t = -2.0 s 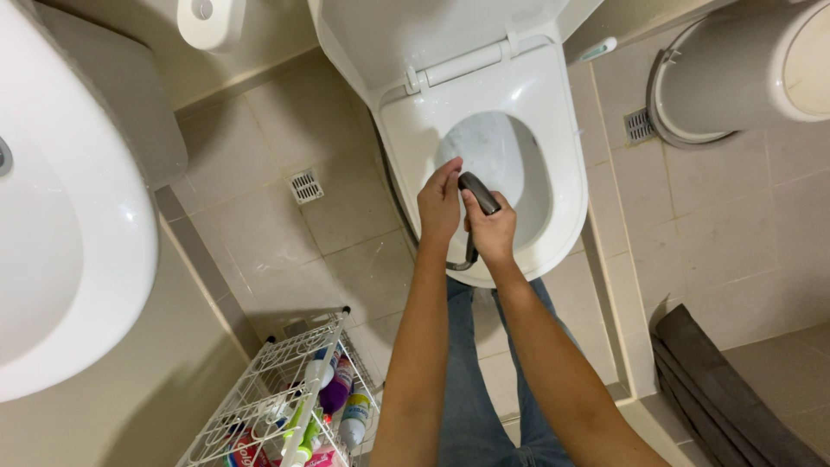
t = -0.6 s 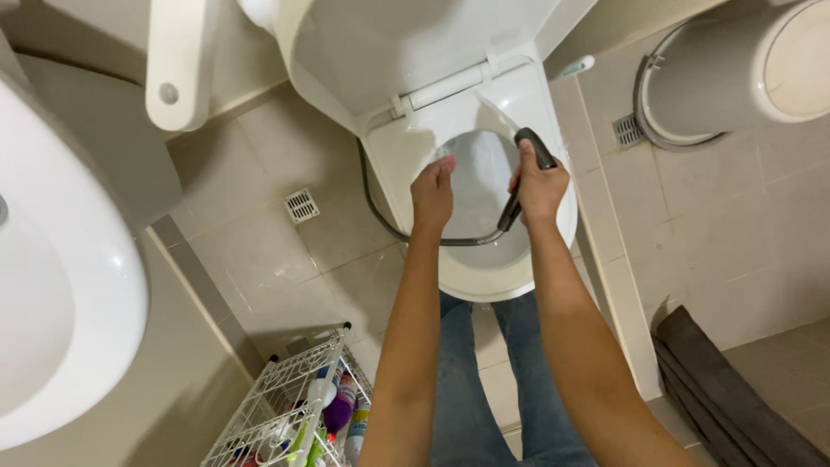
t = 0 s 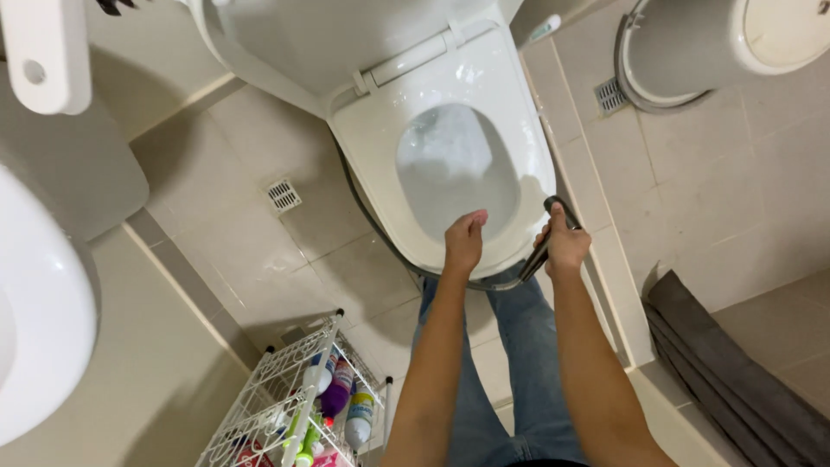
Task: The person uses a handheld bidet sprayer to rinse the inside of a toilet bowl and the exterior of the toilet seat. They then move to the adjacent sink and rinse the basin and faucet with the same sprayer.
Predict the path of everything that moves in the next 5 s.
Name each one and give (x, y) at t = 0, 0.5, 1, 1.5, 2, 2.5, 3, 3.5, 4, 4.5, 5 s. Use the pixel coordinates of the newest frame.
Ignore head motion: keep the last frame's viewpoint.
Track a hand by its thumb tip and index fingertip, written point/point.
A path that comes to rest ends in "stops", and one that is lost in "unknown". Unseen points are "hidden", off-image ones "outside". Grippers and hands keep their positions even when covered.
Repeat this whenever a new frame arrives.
dark gray handheld bidet sprayer: (551, 233) (522, 275) (448, 293) (470, 299) (561, 275) (483, 291) (417, 251) (486, 291) (552, 219) (395, 98) outside
left hand: (477, 222)/(485, 214) (466, 259)/(472, 253) (428, 261)/(434, 253) (454, 269)/(460, 261) (473, 262)/(479, 259) (436, 255)/(441, 248) (371, 229)/(373, 217) (421, 255)/(426, 246) (463, 224)/(466, 212) (351, 121)/(353, 99) (294, 122)/(293, 98)
right hand: (560, 203)/(550, 226) (525, 248)/(520, 267) (446, 262)/(445, 281) (469, 268)/(467, 289) (571, 245)/(561, 263) (479, 259)/(478, 277) (403, 219)/(408, 240) (483, 262)/(482, 280) (561, 184)/(552, 205) (359, 43)/(370, 81) outside

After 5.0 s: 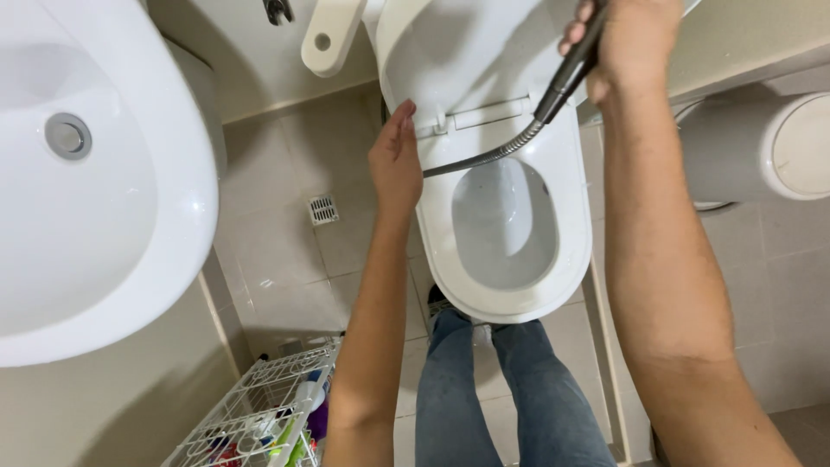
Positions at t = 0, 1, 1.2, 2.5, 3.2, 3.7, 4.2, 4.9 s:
dark gray handheld bidet sprayer: (584, 49) (648, 53) (638, 51) hidden hidden (658, 66) (602, 73) (509, 118)
left hand: (409, 124)/(410, 105) (435, 139)/(438, 121) (443, 137)/(447, 118) (434, 146)/(438, 129) (421, 149)/(424, 133) (475, 147)/(478, 130) (458, 156)/(458, 137) (397, 173)/(396, 152)
right hand: outside outside outside/(674, 2) unknown

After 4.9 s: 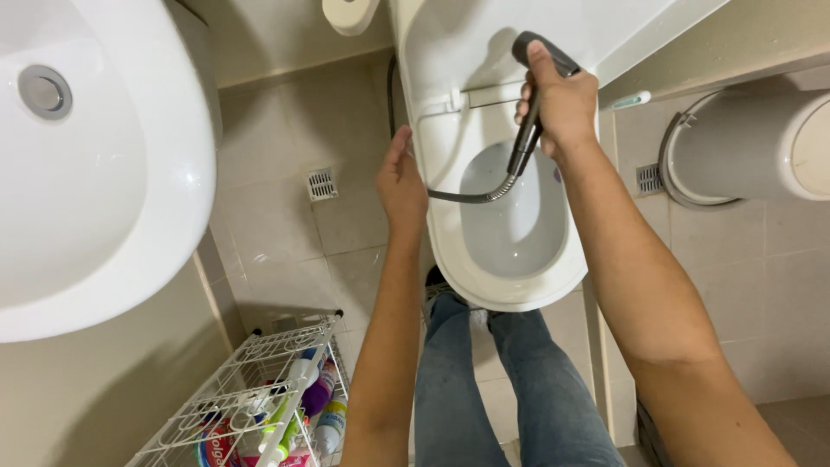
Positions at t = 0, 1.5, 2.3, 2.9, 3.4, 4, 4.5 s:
dark gray handheld bidet sprayer: (536, 100) (708, 42) (645, 266) (655, 327) (584, 400) (580, 398) (552, 374)
white toilet lid and seat: (493, 36) (493, 36) (523, 24) (571, 126) (547, 183) (551, 189) (527, 188)
left hand: (408, 154)/(408, 131) (527, 61)/(521, 37) outside (535, 188)/(535, 188) (529, 316)/(536, 310) (476, 275)/(446, 277) (483, 295)/(443, 285)
right hand: (533, 48)/(524, 67) outside (674, 236)/(645, 240) (681, 299)/(649, 302) (589, 381)/(570, 366) (580, 386)/(569, 377) (550, 353)/(542, 354)

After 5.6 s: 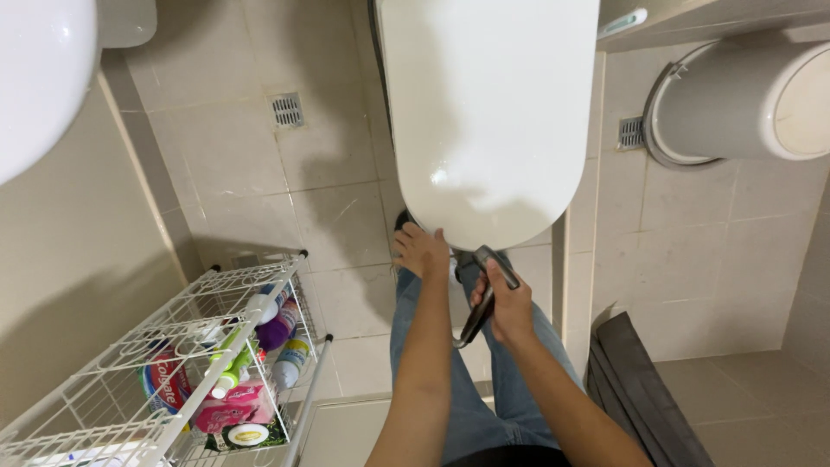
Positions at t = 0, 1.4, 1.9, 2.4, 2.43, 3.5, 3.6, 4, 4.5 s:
dark gray handheld bidet sprayer: (489, 289) (482, 222) (502, 171) (548, 58) (551, 51) (580, 5) (584, 3) (554, 4) outside
left hand: (439, 229)/(415, 231) (468, 187)/(471, 179) (492, 125)/(496, 115) (477, 45)/(484, 36) (474, 44)/(482, 36) (423, 67)/(428, 60) (433, 67)/(437, 60) (452, 65)/(454, 56) (445, 68)/(450, 59)
right hand: (490, 261)/(484, 277) (477, 197)/(478, 214) (505, 139)/(500, 159) (560, 3)/(543, 27) outside/(547, 19) outside outside outside outside

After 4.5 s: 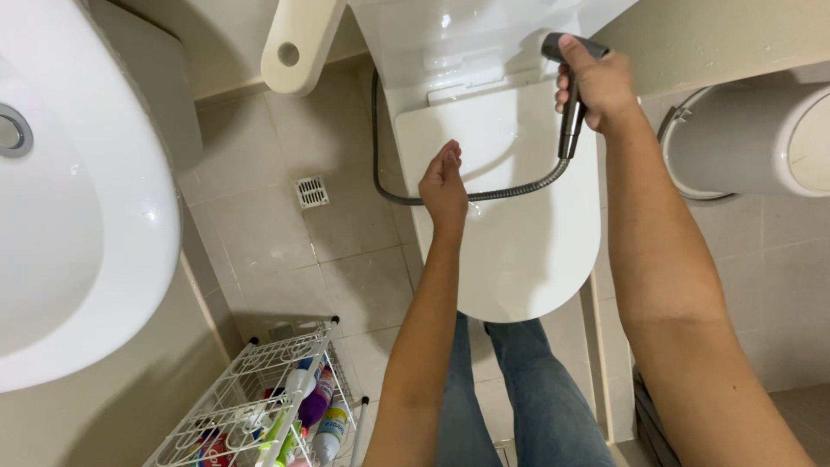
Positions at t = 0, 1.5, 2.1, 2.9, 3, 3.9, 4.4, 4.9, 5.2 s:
dark gray handheld bidet sprayer: (575, 88) (451, 121) (471, 198) (478, 301) (488, 307) (612, 346) (614, 324) (602, 317) (606, 315)
left hand: (451, 156)/(454, 145) (456, 165)/(441, 138) (434, 218)/(421, 197) (440, 257)/(435, 239) (449, 265)/(447, 248) (544, 308)/(551, 293) (551, 305)/(550, 282) (533, 296)/(532, 272) (531, 291)/(532, 273)
right hand: (566, 39)/(562, 65) (418, 99)/(433, 123) (458, 166)/(460, 186) (473, 268)/(473, 286) (484, 276)/(483, 294) (601, 320)/(603, 337) (600, 304)/(604, 316) (600, 289)/(600, 307) (613, 291)/(607, 304)

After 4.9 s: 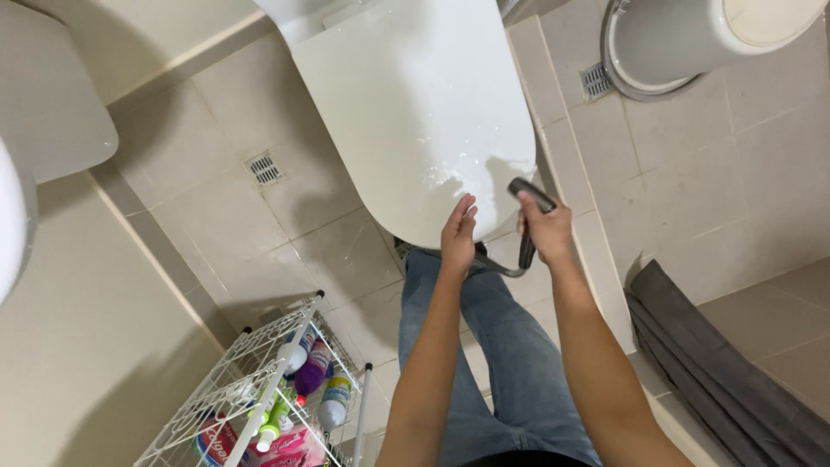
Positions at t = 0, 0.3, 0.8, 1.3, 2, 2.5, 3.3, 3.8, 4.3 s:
dark gray handheld bidet sprayer: (530, 221) (538, 219) (536, 201) (542, 168) (490, 192) (417, 147) outside outside outside
left hand: (471, 219)/(465, 195) (467, 214)/(465, 196) (459, 210)/(459, 193) (458, 208)/(458, 190) (448, 200)/(446, 183) (375, 164)/(372, 143) (342, 52)/outside outside (152, 12)/outside
right hand: (524, 193)/(526, 211) (541, 194)/(538, 209) (543, 175)/(540, 192) (549, 139)/(547, 160) (478, 167)/(487, 181) (413, 109)/(414, 130) outside outside outside

